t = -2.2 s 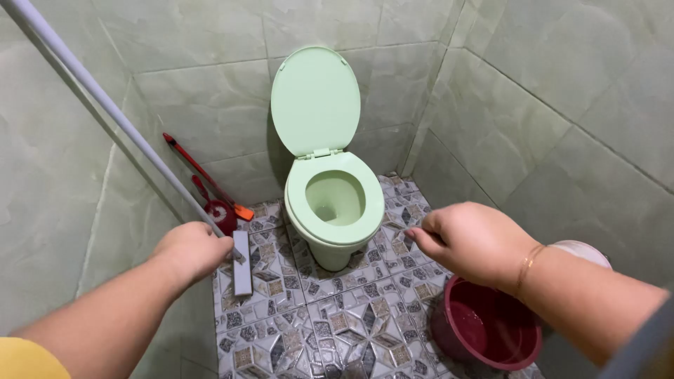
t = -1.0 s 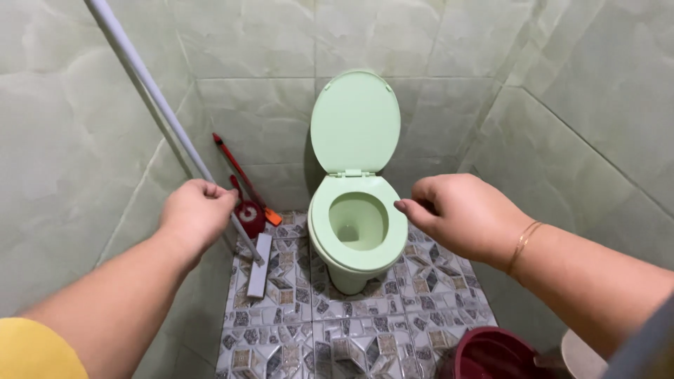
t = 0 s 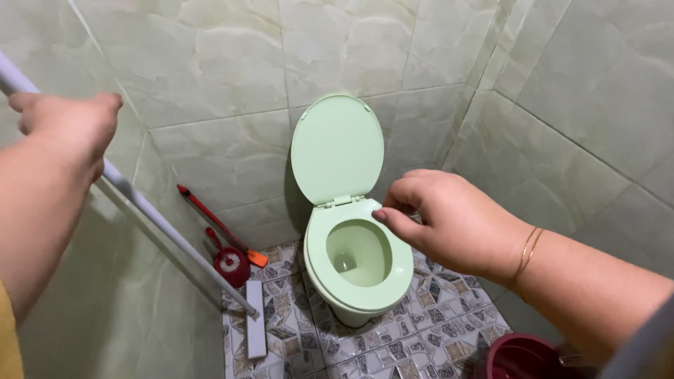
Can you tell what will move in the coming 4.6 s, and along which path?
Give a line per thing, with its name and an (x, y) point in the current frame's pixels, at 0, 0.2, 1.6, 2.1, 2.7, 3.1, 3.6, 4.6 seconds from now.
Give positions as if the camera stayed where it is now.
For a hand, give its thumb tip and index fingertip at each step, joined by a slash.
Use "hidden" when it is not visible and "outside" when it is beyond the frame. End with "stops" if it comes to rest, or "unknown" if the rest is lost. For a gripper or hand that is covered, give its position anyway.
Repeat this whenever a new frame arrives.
long-handled grey floor mop: (158, 221) (155, 219) (267, 221) (478, 314) outside outside hidden outside
left hand: (116, 97)/(32, 106) (112, 97)/(29, 110) (296, 177)/(266, 174) (461, 281)/(435, 264) outside/(500, 349) outside outside outside
right hand: (378, 214)/(401, 228) (379, 214)/(397, 227) (397, 158)/(383, 139) (569, 250)/(531, 212) outside outside unknown

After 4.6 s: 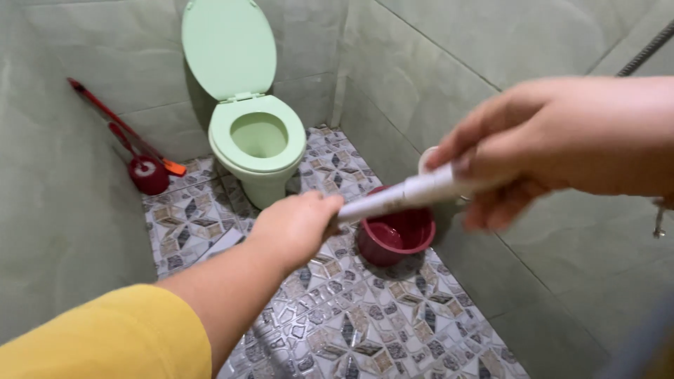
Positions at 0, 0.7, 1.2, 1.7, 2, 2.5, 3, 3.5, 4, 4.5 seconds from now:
long-handled grey floor mop: (321, 218) (273, 245) (291, 249) (280, 234) (260, 229) (283, 243) (253, 233) (248, 221) (288, 230) (260, 216)
left hand: (342, 227)/(333, 219) (317, 241)/(331, 243) (381, 242)/(395, 270) (349, 239)/(364, 266) (326, 243)/(332, 261) (370, 247)/(378, 267) (321, 237)/(327, 247) (303, 241)/(317, 246) (364, 248)/(371, 264) (313, 248)/(326, 248)
right hand: (426, 162)/(395, 176) (403, 256)/(370, 252) (424, 271)/(388, 255) (368, 264)/(349, 257) (339, 274)/(322, 250) (406, 288)/(368, 262) (344, 273)/(322, 249) (318, 256)/(308, 237) (376, 278)/(361, 260) (317, 262)/(313, 253)

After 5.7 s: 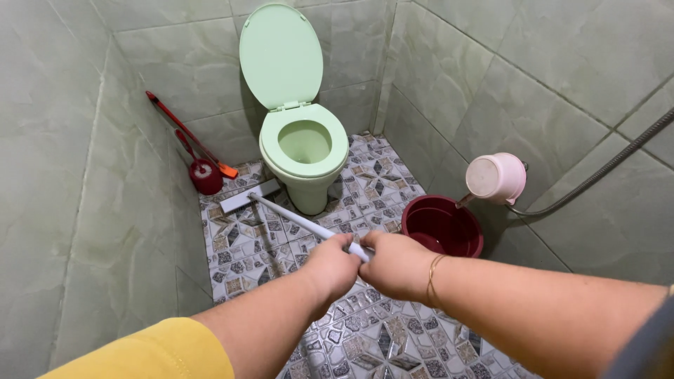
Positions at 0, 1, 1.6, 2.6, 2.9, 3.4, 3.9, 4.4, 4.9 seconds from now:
long-handled grey floor mop: (303, 222) (332, 240) (350, 254) (300, 241) (278, 228) (286, 232) (340, 251) (408, 275) (385, 263)
left hand: (353, 258)/(352, 235) (406, 293)/(412, 270) (453, 298)/(456, 280) (356, 276)/(364, 278) (323, 259)/(339, 256) (341, 274)/(346, 266) (421, 294)/(425, 286) (545, 325)/(548, 313) (497, 328)/(489, 311)
right hand: (365, 269)/(359, 245) (437, 301)/(415, 266) (513, 324)/(471, 280) (388, 297)/(368, 267) (355, 278)/(345, 258) (359, 288)/(352, 264) (457, 316)/(431, 284) (619, 355)/(564, 305) (547, 358)/(509, 311)

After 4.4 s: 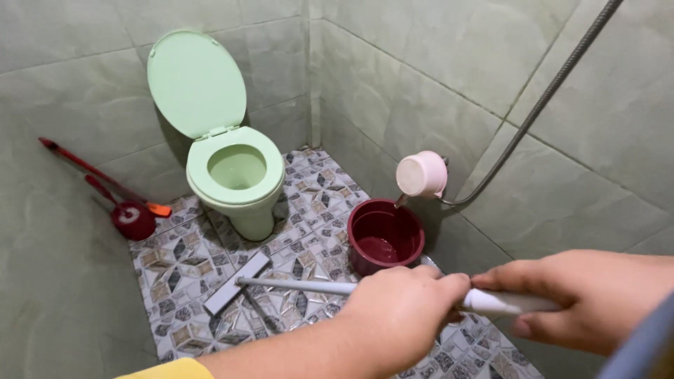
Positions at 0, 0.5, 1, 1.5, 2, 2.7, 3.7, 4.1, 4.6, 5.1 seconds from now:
long-handled grey floor mop: (329, 287) (304, 280) (266, 273) (247, 273) (294, 289) (385, 279) (350, 235) (334, 229) (317, 250) (314, 261)
left hand: (451, 312)/(455, 299) (416, 323)/(410, 307) (353, 306)/(347, 300) (311, 307)/(319, 306) (388, 325)/(388, 319) (488, 340)/(499, 328) (386, 295)/(402, 261) (362, 266)/(379, 261) (352, 285)/(363, 297) (369, 287)/(379, 334)
right hand: (518, 325)/(473, 286) (456, 343)/(425, 303) (373, 328)/(361, 297) (340, 314)/(327, 292) (418, 335)/(397, 321) (488, 356)/(465, 333) (399, 300)/(391, 289) (366, 281)/(355, 278) (337, 317)/(327, 302) (344, 347)/(333, 327)

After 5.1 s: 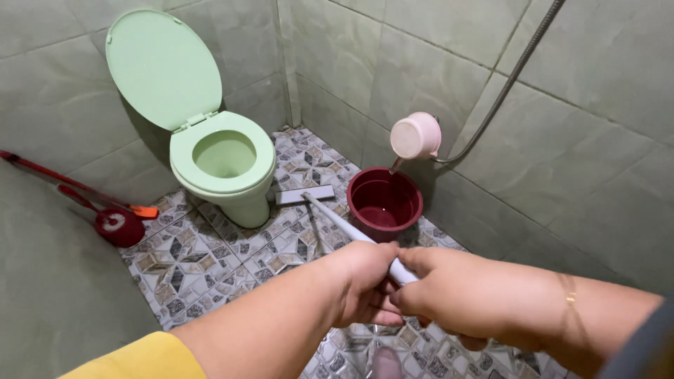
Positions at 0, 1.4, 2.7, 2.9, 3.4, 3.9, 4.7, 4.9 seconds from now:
long-handled grey floor mop: (345, 226) (349, 128) (314, 90) (323, 99) (360, 120) (389, 130) (350, 112) (341, 106)
left hand: (397, 246)/(415, 288) (381, 148)/(393, 175) (335, 119)/(349, 122) (351, 134)/(351, 132) (404, 164)/(413, 156) (455, 168)/(458, 158) (391, 155)/(395, 148) (381, 146)/(383, 140)
right hand: (399, 296)/(379, 283) (390, 153)/(375, 155) (342, 118)/(347, 115) (357, 129)/(362, 124) (416, 146)/(418, 143) (479, 140)/(469, 143) (406, 132)/(395, 133) (374, 131)/(383, 128)

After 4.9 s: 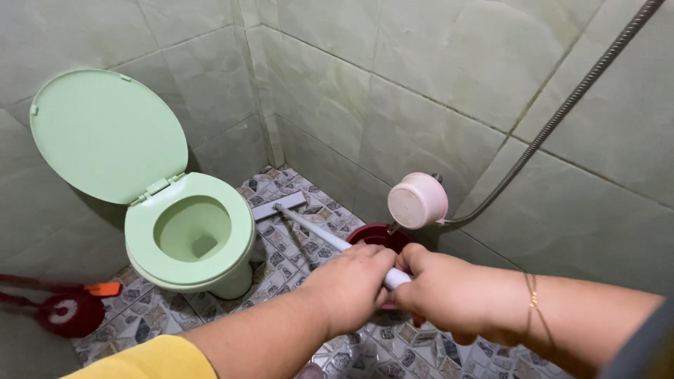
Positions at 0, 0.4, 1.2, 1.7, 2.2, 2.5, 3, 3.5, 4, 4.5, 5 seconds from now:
long-handled grey floor mop: (330, 238) (307, 217) (319, 225) (360, 293) (401, 369) outside outside outside outside outside outside
left hand: (389, 289)/(389, 273) (347, 268)/(361, 243) (360, 289)/(370, 251) (423, 365)/(427, 330) outside outside outside outside outside outside outside
right hand: (382, 300)/(393, 285) (355, 269)/(357, 252) (384, 280)/(381, 266) (439, 371)/(432, 344) outside outside outside outside outside outside outside

